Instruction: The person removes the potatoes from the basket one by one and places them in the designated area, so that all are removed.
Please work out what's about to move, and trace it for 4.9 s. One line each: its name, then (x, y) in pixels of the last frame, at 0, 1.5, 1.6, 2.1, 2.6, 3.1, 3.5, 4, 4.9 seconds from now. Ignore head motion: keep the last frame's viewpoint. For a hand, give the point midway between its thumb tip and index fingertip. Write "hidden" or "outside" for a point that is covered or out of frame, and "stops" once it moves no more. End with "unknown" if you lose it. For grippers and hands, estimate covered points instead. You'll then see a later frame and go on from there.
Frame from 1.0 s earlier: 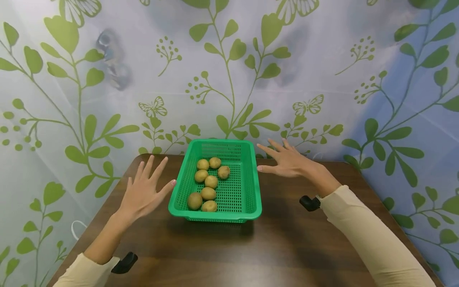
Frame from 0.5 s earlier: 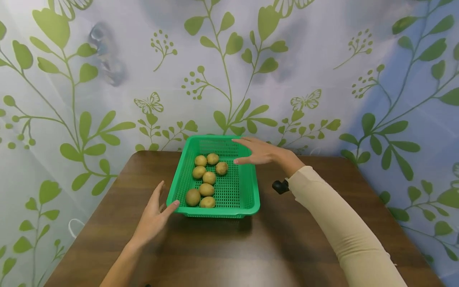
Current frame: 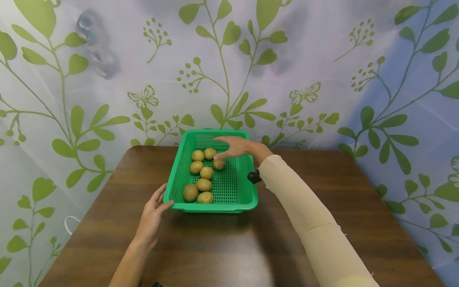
blotchy yellow-brown potato: (219, 164) (221, 156) (222, 155) (227, 153) (233, 150) (248, 149) (261, 150) (270, 160) (270, 167)
right hand: (216, 149) (220, 159) (222, 158) (227, 157) (233, 155) (248, 152) (262, 152) (271, 162) (271, 169)

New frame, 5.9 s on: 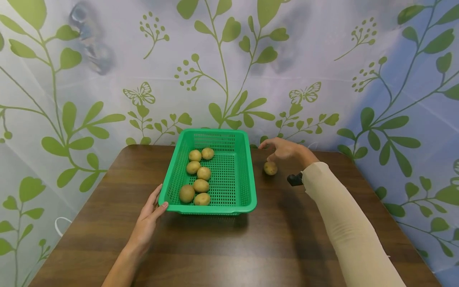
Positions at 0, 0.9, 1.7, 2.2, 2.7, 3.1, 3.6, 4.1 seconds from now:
round pale yellow potato: (204, 173) (204, 173) (204, 173) (204, 173) (204, 173) (203, 173) (206, 169) (212, 165)
right hand: (267, 154) (249, 148) (222, 155) (209, 164) (204, 172) (204, 176) (206, 171) (212, 165)

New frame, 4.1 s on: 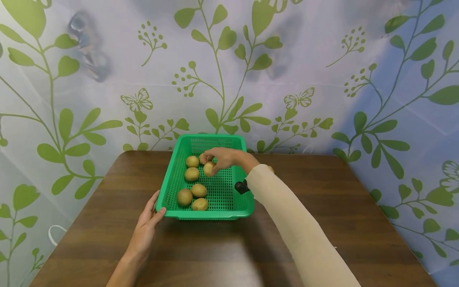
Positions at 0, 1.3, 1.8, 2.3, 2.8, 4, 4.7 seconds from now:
round pale yellow potato: (209, 169) (240, 159) (251, 158) (261, 161) (275, 165) (282, 174) (282, 175)
right hand: (209, 169) (241, 159) (253, 159) (262, 161) (276, 165) (284, 172) (283, 166)

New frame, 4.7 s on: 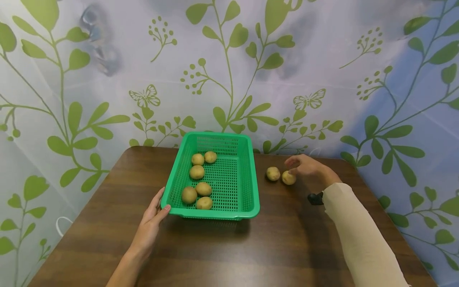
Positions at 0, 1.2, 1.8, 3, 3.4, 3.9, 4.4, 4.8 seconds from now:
right hand: (290, 168) (270, 161) (257, 160) (225, 167) (213, 173) (207, 182) (206, 189) (206, 193)

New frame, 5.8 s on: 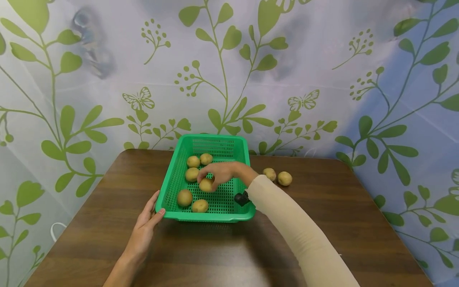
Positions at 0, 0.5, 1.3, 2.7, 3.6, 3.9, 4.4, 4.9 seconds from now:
oval yellow potato: (207, 185) (209, 181) (215, 176) (244, 165) (264, 162) (274, 163) (286, 166) (295, 169)
right hand: (207, 187) (211, 183) (216, 179) (244, 167) (265, 164) (274, 165) (287, 166) (297, 169)

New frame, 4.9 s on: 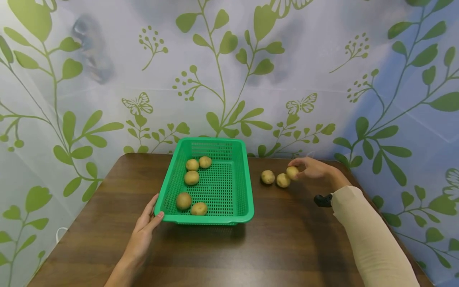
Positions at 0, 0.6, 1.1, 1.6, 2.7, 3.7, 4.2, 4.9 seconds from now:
oval yellow potato: (293, 173) (297, 180) stops
right hand: (295, 173) (299, 180) (298, 182) (298, 174) (282, 166) (257, 167) (244, 168) (225, 173)

